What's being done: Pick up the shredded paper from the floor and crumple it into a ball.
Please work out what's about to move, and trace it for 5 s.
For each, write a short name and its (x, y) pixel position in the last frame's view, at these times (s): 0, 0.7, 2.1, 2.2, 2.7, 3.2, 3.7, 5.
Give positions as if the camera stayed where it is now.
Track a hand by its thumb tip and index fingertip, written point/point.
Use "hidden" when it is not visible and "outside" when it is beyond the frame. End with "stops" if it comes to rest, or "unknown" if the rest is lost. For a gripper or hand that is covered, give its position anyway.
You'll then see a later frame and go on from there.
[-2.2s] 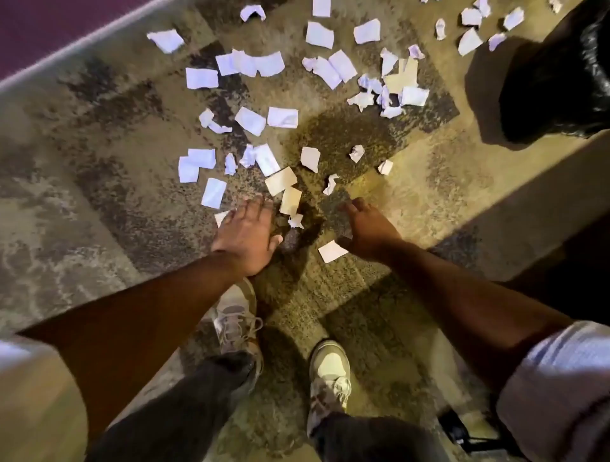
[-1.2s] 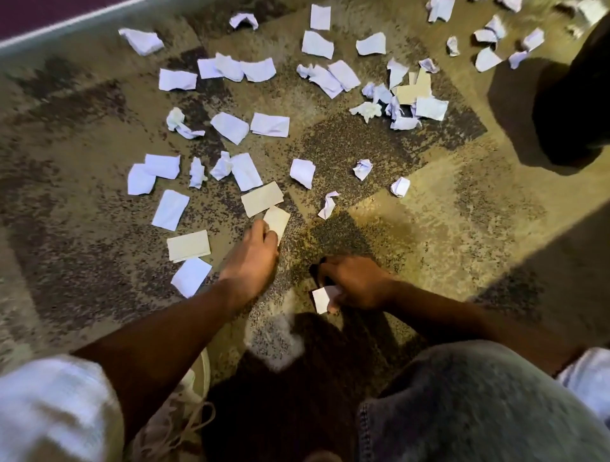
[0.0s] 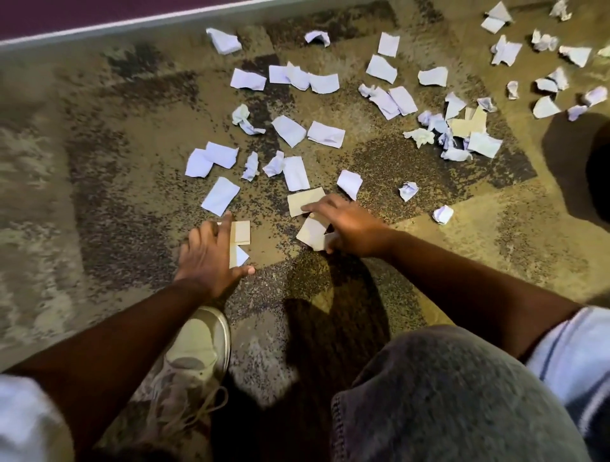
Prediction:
first bunch of white and tan paper scraps: (311, 221) (311, 203) (289, 162) (294, 143) (302, 140) (305, 167) (291, 175) (216, 195)
left hand: (257, 267)/(225, 213) (246, 265)/(228, 237) (265, 185)/(252, 179) (265, 166)/(253, 162) (280, 146)/(288, 137) (268, 166)/(271, 159) (277, 148)/(296, 175) (193, 185)/(197, 157)
right hand: (329, 242)/(305, 207) (322, 220)/(319, 206) (279, 147)/(285, 155) (281, 113)/(291, 133) (296, 127)/(291, 128) (308, 148)/(310, 143) (277, 180)/(281, 175) (204, 207)/(191, 143)

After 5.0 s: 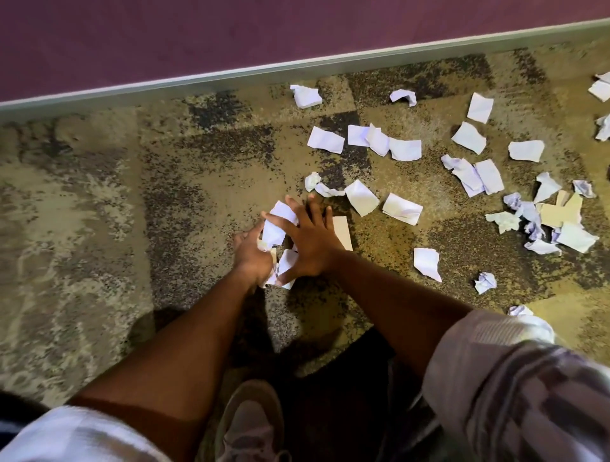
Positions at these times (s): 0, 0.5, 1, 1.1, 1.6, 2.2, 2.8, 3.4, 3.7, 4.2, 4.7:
first bunch of white and tan paper scraps: (278, 252) (291, 257) (301, 267) (309, 269) (335, 259) (329, 258) (325, 258) (345, 249) (346, 240) (349, 233) (345, 233)
left hand: (262, 252)/(267, 220) (276, 270)/(282, 246) (298, 258)/(296, 242) (306, 261)/(305, 244) (336, 259)/(335, 235) (331, 255)/(322, 242) (320, 257)/(307, 234) (341, 210)/(346, 228) (376, 226)/(357, 228) (346, 219)/(372, 230) (356, 224)/(361, 230)
right hand: (275, 284)/(267, 213) (291, 274)/(289, 247) (343, 243)/(351, 239) (351, 247)/(360, 243) (345, 251)/(349, 244) (340, 262)/(345, 258) (334, 253)/(342, 259) (341, 249)/(345, 244) (350, 232)/(362, 222) (367, 226)/(353, 214) (392, 216)/(385, 205)

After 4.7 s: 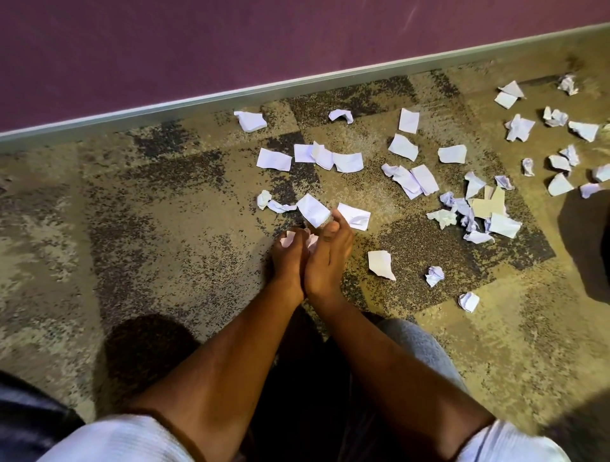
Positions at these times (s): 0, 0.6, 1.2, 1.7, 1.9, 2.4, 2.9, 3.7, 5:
first bunch of white and tan paper scraps: (297, 244) (291, 261) (285, 264) (290, 262) (285, 258) (275, 255) (275, 260) (277, 260) (277, 250)
left hand: (307, 235)/(314, 240) (288, 235)/(288, 243) (281, 242)/(286, 250) (284, 240)/(289, 247) (280, 236)/(283, 243) (268, 231)/(273, 240) (265, 236)/(271, 243) (267, 237)/(273, 241) (263, 232)/(272, 232)
right hand: (334, 223)/(332, 214) (362, 260)/(387, 251) (346, 230)/(361, 227) (342, 219)/(348, 205) (339, 212)/(349, 197) (306, 228)/(320, 205) (326, 224)/(325, 208) (308, 241)/(310, 213) (300, 217)/(304, 206)

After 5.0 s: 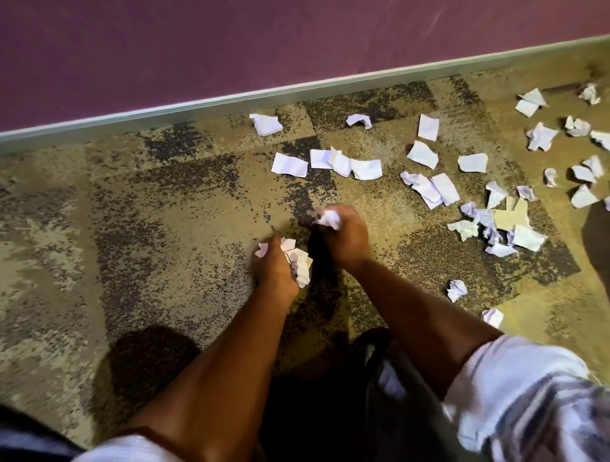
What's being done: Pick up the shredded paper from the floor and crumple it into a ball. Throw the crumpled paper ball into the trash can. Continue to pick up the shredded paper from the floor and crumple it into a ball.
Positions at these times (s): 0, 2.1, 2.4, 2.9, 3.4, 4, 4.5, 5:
first bunch of white and tan paper scraps: (293, 261) outside outside outside outside hidden hidden hidden
left hand: (279, 241)/(288, 241) outside outside outside outside (584, 206)/(563, 219) (473, 301)/(481, 287) (458, 288)/(467, 281)
right hand: (317, 226)/(321, 215) outside outside outside outside (596, 276)/(592, 276) (479, 323)/(486, 306) (513, 294)/(518, 292)

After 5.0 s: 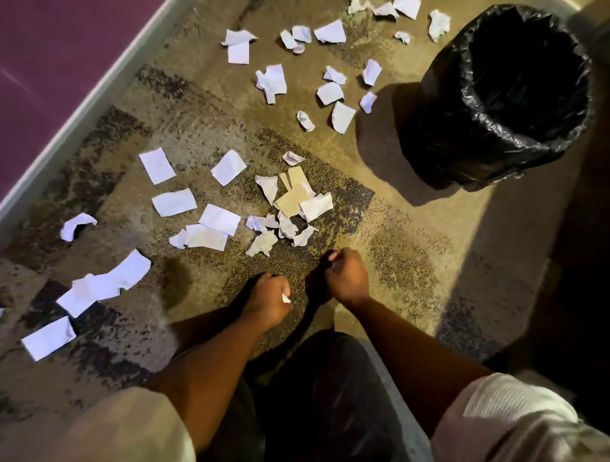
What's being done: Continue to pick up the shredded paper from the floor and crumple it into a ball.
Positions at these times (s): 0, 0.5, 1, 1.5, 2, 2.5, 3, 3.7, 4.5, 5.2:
second bunch of crumpled white and tan paper scraps: (288, 210) (288, 206) (285, 217) (282, 231) (288, 241) (287, 232) (301, 234) (375, 201) (521, 102) (473, 109)
left hand: (288, 306)/(289, 298) (242, 248)/(235, 238) (276, 247)/(259, 198) (267, 251)/(262, 215) (265, 245)/(274, 217) (291, 241)/(290, 224) (282, 215)/(305, 221) (374, 201)/(383, 180) (547, 43)/(517, 70) (479, 40)/(470, 80)
right hand: (332, 271)/(336, 262) (303, 191)/(323, 183) (260, 195)/(272, 170) (275, 256)/(279, 205) (301, 254)/(287, 226) (288, 241)/(286, 216) (300, 233)/(288, 221) (406, 178)/(390, 182) outside/(590, 43) (551, 75)/(509, 78)

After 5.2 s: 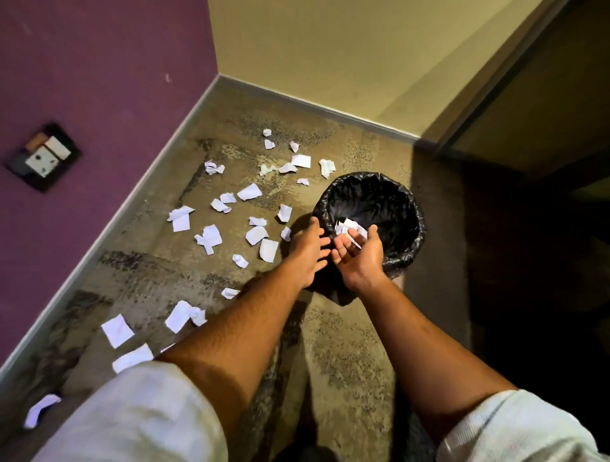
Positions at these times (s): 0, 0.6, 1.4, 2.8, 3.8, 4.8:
bunch of flat white paper scraps: (143, 348) (143, 348) (143, 348) (154, 391) (148, 392) (141, 408)
left hand: (315, 221)/(326, 234) (241, 333)/(251, 330) (71, 455)/(90, 454) (25, 461)/outside outside (55, 419)/(50, 405)
right hand: (370, 227)/(347, 232) (274, 317)/(260, 331) (133, 406)/(136, 411) (136, 349)/(159, 330) (75, 367)/(91, 333) (86, 438)/(116, 384)

